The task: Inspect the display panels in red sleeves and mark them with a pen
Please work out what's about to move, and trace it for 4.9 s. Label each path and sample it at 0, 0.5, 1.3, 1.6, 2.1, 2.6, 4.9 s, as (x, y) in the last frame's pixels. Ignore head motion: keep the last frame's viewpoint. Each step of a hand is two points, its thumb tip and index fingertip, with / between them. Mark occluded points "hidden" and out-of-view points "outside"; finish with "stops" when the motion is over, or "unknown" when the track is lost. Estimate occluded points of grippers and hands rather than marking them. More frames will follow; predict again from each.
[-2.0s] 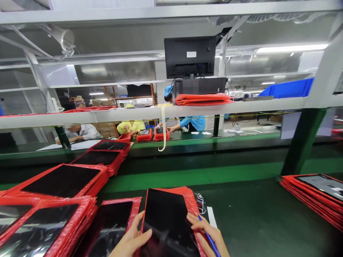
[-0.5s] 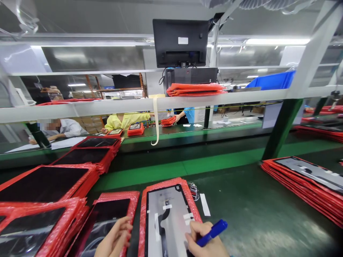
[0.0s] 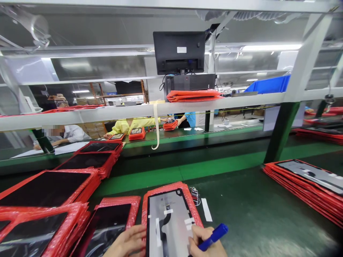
blue pen: (212, 238) (220, 235) (216, 201) (214, 205) (213, 206) (212, 206) (227, 214)
tablet display panel: (169, 225) (170, 220) (159, 197) (157, 196) (156, 202) (155, 201) (181, 191)
left hand: (144, 233)/(144, 226) (165, 216)/(166, 205) (143, 182)/(137, 170) (142, 181)/(136, 169) (141, 182)/(136, 171) (141, 182)/(136, 170) (147, 190)/(147, 200)
right hand: (186, 240)/(201, 248) (190, 228)/(195, 237) (190, 195)/(187, 182) (188, 206)/(185, 184) (187, 204)/(184, 185) (187, 205)/(184, 186) (207, 211)/(194, 179)

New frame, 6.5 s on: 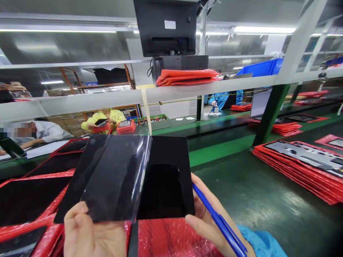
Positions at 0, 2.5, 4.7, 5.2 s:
blue pen: (219, 221) (223, 238) (233, 188) (223, 191)
tablet display panel: (131, 178) (142, 196) (178, 202) (169, 202)
clear protective film: (115, 178) hidden (208, 208) (192, 211)
right hand: (186, 215)/(183, 172) (189, 226)/(185, 228) (213, 181)/(219, 179) (202, 176)/(207, 175)

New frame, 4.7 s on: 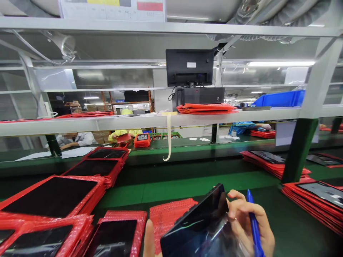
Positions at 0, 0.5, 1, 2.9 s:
blue pen: (255, 225) (244, 227) (233, 211) (219, 228)
tablet display panel: (197, 228) (188, 226) (189, 230) (186, 242)
clear protective film: (228, 241) (211, 242) (212, 241) hidden
right hand: (233, 214)/(239, 212) (221, 206)/(226, 206) (211, 200)/(215, 196) (202, 220)/(206, 209)

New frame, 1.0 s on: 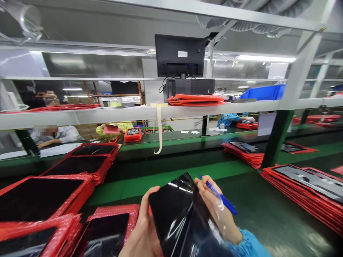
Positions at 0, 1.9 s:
blue pen: (220, 196) (207, 212)
tablet display panel: (180, 218) (177, 228)
right hand: (200, 188)/(204, 184) (192, 206)/(196, 197)

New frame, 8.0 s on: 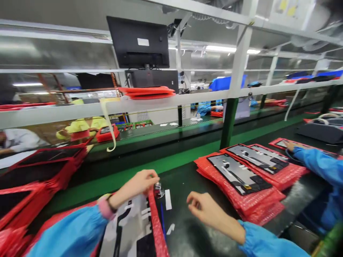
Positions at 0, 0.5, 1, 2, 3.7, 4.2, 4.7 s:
blue pen: (162, 218) (160, 219) (157, 220) (156, 225) hidden (149, 210) (163, 195)
tablet display panel: (128, 228) (128, 231) (127, 233) (128, 229) hidden (124, 206) (122, 196)
left hand: (160, 180)/(158, 185) (109, 220)/(109, 222) (109, 212)/(110, 213) (111, 208)/(112, 212) unknown
right hand: (192, 205)/(188, 204) (157, 220)/(160, 211) (156, 213)/(152, 215) (155, 220)/(151, 222) unknown

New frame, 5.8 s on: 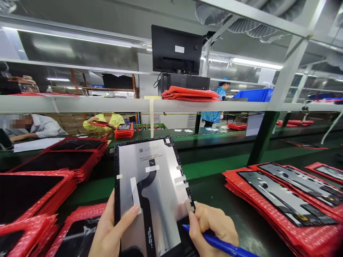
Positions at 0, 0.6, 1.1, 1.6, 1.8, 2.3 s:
blue pen: (220, 243) (245, 224) (228, 221) (236, 208) stops
tablet display panel: (153, 200) (152, 195) (158, 190) (163, 193) (161, 194) (158, 193)
right hand: (191, 210)/(210, 241) (214, 189)/(195, 197) (188, 197)/(192, 206) (197, 195)/(194, 197) (197, 187)/(189, 185) (208, 187)/(202, 182)

